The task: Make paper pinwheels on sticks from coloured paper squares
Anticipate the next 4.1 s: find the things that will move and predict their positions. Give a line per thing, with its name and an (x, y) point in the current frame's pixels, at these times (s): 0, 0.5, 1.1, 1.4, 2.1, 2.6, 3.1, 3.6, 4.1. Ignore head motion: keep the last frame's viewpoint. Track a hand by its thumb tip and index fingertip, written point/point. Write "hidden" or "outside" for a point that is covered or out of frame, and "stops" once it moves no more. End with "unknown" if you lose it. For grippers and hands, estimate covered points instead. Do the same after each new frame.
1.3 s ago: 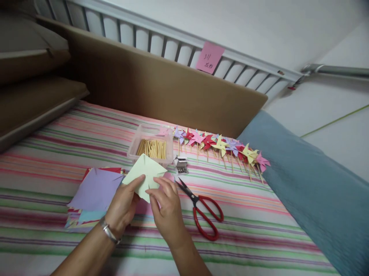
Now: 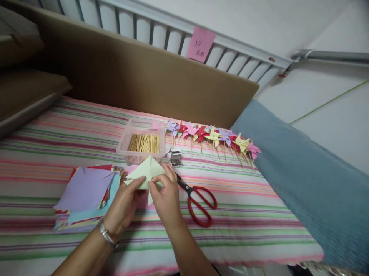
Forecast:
pale green paper square: (148, 175) (147, 177) (155, 187) (155, 183) (135, 174) (137, 174) (147, 174) (146, 179) (148, 181)
left hand: (148, 175)/(150, 173) (149, 177)/(149, 172) (157, 187)/(158, 183) (156, 184)/(157, 185) (137, 172)/(135, 174) (138, 173)/(139, 173) (147, 179)/(150, 175) (149, 181)/(149, 182) (152, 184)/(152, 183)
right hand: (152, 182)/(151, 184) (153, 181)/(153, 180) (155, 188)/(156, 173) (157, 183)/(160, 169) (150, 184)/(143, 180) (147, 187)/(142, 187) (149, 185)/(149, 189) (148, 186)/(151, 192) (150, 186)/(151, 191)

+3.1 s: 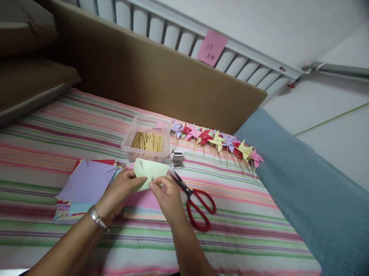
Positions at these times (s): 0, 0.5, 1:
left hand: (150, 177)/(152, 173) (152, 180)/(152, 181) (154, 182)/(154, 182)

